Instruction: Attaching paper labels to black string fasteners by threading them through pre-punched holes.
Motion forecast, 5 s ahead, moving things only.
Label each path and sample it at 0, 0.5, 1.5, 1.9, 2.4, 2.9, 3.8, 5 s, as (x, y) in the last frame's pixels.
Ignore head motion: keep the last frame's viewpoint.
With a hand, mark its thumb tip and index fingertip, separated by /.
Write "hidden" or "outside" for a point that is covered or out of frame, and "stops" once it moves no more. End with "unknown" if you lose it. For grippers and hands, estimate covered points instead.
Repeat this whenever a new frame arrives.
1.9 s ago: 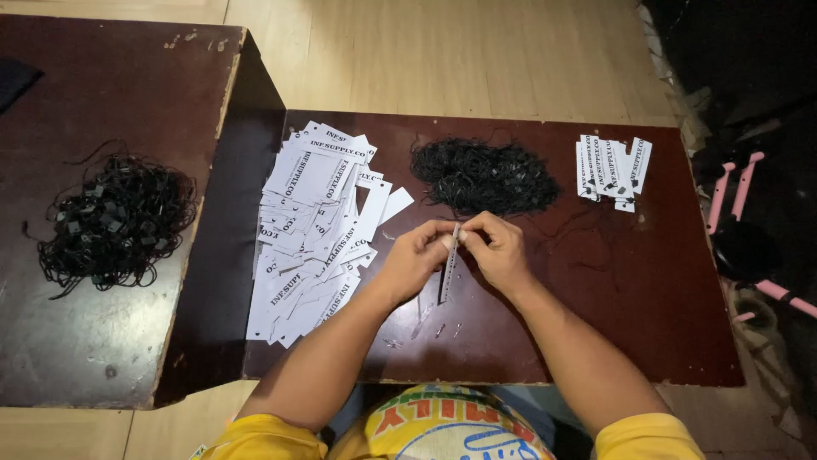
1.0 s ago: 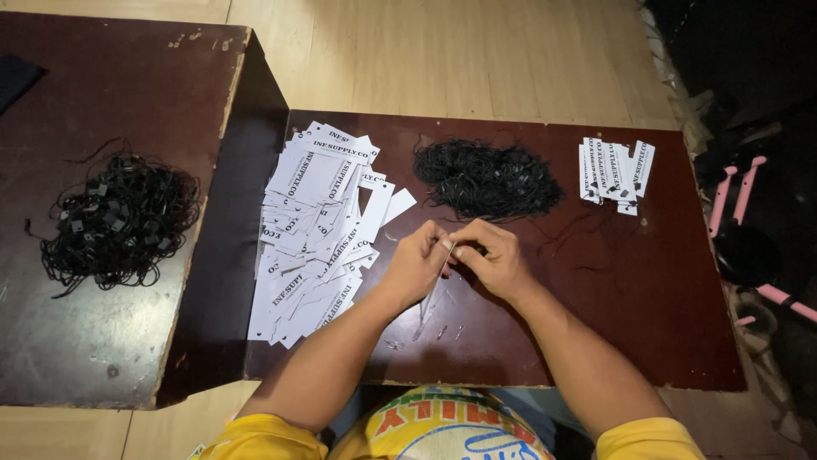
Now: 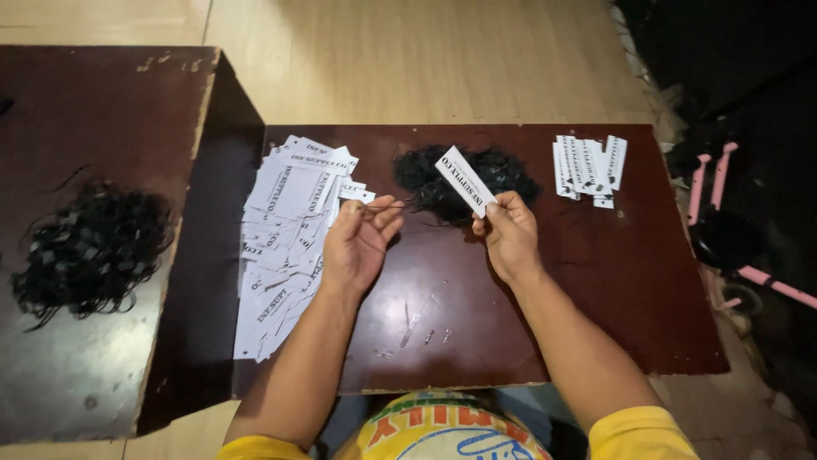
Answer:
white paper label: (466, 181) (462, 192) (532, 159) (596, 157) (596, 160) stops
black string fastener: (485, 221) (486, 228) (538, 207) (581, 202) (562, 216) hidden hidden hidden
left hand: (357, 207)/(362, 214) (367, 206)/(371, 215) (461, 286)/(462, 281) (459, 283)/(462, 276) (456, 278)/(458, 268) (412, 234)/(414, 234) (418, 239)/(419, 238) (450, 254)/(449, 251)
right hand: (486, 206)/(492, 205) (486, 207)/(491, 196) (547, 190)/(546, 180) (603, 188)/(608, 177) (587, 184)/(594, 170) (527, 213)/(520, 212) (522, 221)/(525, 222) (530, 212)/(531, 205)

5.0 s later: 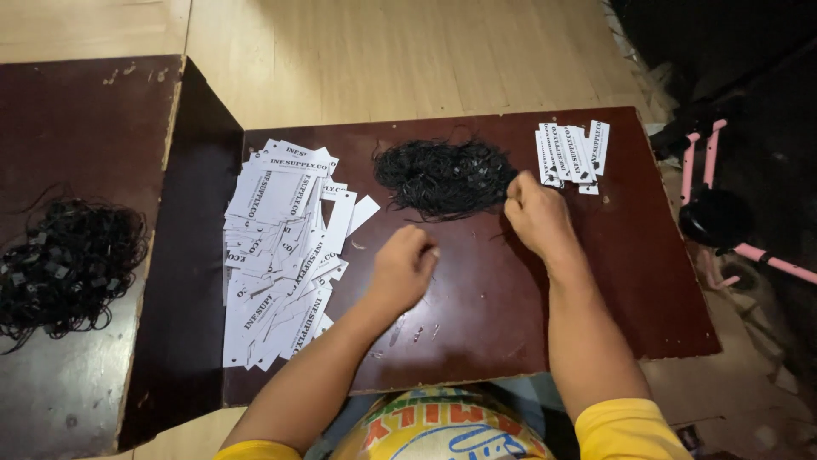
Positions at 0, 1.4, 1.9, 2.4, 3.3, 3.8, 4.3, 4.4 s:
black string fastener: (508, 194) (482, 221) (468, 220) (466, 217) (452, 224) (447, 216) (423, 248) (418, 256)
left hand: (434, 251)/(433, 247) (476, 228)/(472, 227) (446, 220)/(442, 221) (430, 215)/(429, 216) (450, 221)/(450, 195) (450, 220)/(450, 201) (361, 229)/(335, 224) (360, 230)/(335, 224)
right hand: (513, 204)/(513, 196) (495, 218)/(490, 215) (492, 221)/(489, 220) (500, 220)/(497, 222) (460, 225)/(455, 222) (455, 221)/(454, 226) (427, 242)/(427, 249) (421, 249)/(422, 256)

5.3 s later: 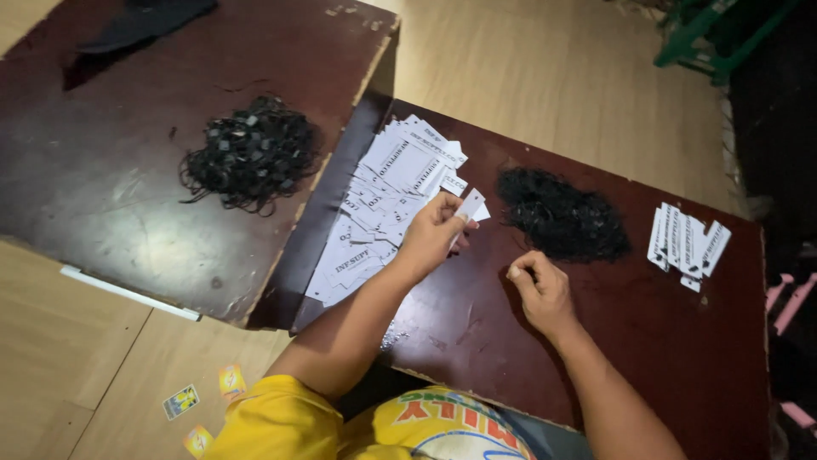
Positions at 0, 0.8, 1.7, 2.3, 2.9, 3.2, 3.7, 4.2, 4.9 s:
white paper label: (465, 213) (488, 257) (516, 252) (512, 264) (510, 271) (510, 271) (511, 272) (507, 278) (498, 291)
black string fastener: (509, 271) (509, 270) (531, 261) (529, 261) (529, 258) (528, 256) (527, 256) (526, 258) (520, 261)
left hand: (464, 220)/(465, 211) (499, 249)/(504, 231) (529, 263)/(525, 234) (513, 256)/(519, 236) (516, 263)/(527, 245) (520, 257)/(529, 247) (525, 253)/(533, 248) (519, 249)/(529, 251) (515, 254)/(511, 264)
right hand: (515, 267)/(514, 273) (514, 264)/(513, 269) (541, 255)/(538, 258) (540, 252)/(537, 256) (534, 257)/(533, 258) (535, 255)/(533, 258) (534, 257)/(533, 257) (533, 258)/(530, 259) (526, 267)/(521, 255)

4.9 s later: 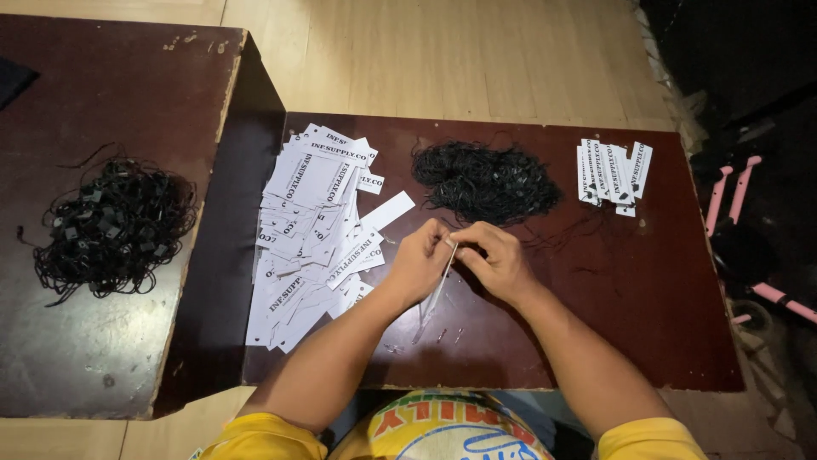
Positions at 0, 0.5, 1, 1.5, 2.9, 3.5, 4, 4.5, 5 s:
white paper label: (439, 280) (459, 218) (498, 184) (513, 173) (674, 173) (652, 183) (649, 178) (656, 176) (651, 184)
black string fastener: (453, 243) (466, 248) (496, 233) (506, 224) (633, 213) (615, 220) (601, 224) (601, 224) hidden
left hand: (449, 237)/(448, 247) (400, 202)/(401, 207) (434, 227)/(436, 228) (428, 222)/(431, 225) (456, 251)/(459, 240) stops
right hand: (459, 248)/(451, 237) (468, 238)/(471, 240) (500, 214)/(500, 213) (516, 203)/(514, 203) (662, 206)/(665, 200) (646, 203)/(654, 197) (642, 207)/(653, 198) (642, 199)/(652, 188) (546, 210)/(543, 200)

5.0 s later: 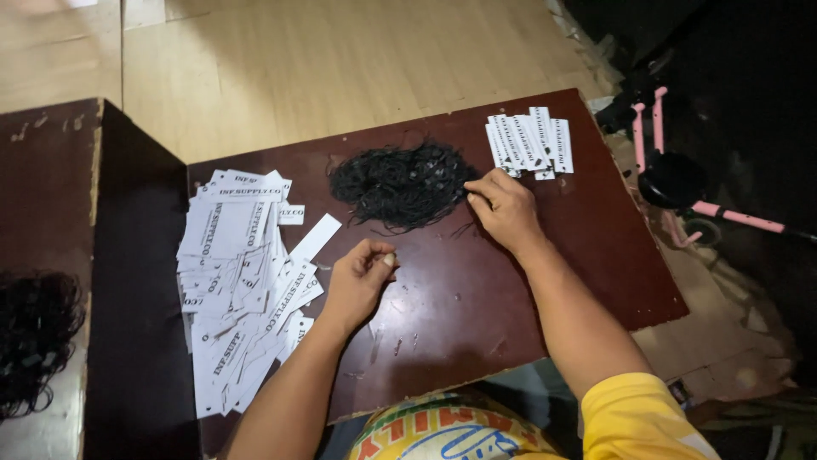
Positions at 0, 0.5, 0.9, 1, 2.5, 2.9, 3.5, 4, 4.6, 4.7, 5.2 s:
left hand: (391, 260)/(394, 250) (391, 259)/(394, 249) (393, 260)/(396, 250) (393, 261)/(396, 250) (427, 240)/(421, 215) stops
right hand: (471, 195)/(464, 187) (464, 200)/(458, 194) (462, 201)/(458, 197) (461, 201)/(459, 198) (456, 216)/(454, 216) (471, 211)/(461, 211) (471, 210)/(459, 208) (469, 211)/(461, 206) (485, 194)/(480, 189) (489, 193)/(485, 188) (476, 203)/(475, 199)

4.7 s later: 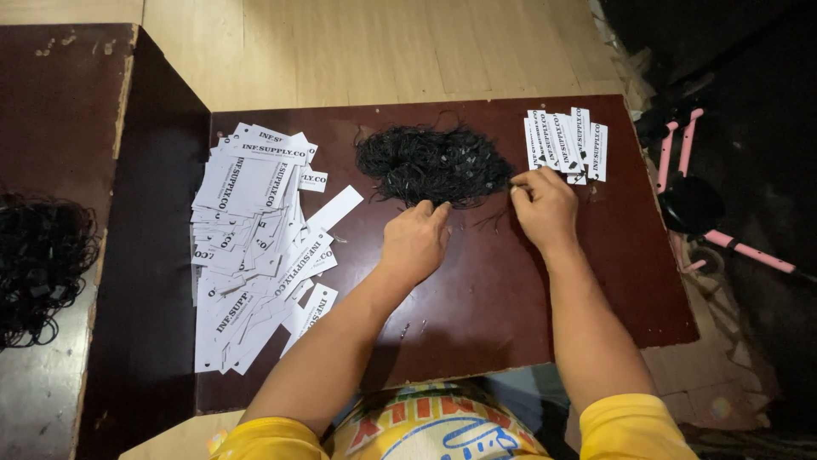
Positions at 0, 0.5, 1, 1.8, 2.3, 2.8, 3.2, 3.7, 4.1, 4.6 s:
black string fastener: hidden (499, 194) (504, 192) (476, 215) (480, 217) (479, 223) (469, 229) (485, 216) (475, 215) (453, 223)
left hand: (445, 230)/(447, 207) (444, 228)/(447, 207) (443, 228)/(446, 207) (463, 236)/(473, 226) (476, 235)/(481, 230) (461, 227)/(465, 220) (468, 226)/(467, 224) (460, 224)/(459, 222) (436, 212)/(437, 212) (435, 219)/(438, 212)
right hand: (517, 189)/(514, 183) (502, 197)/(503, 193) (506, 195)/(506, 192) (485, 219)/(480, 209) (484, 215)/(483, 209) (498, 218)/(485, 209) (471, 233)/(472, 235) (511, 214)/(516, 222) (519, 213)/(521, 220) (469, 211)/(463, 192)

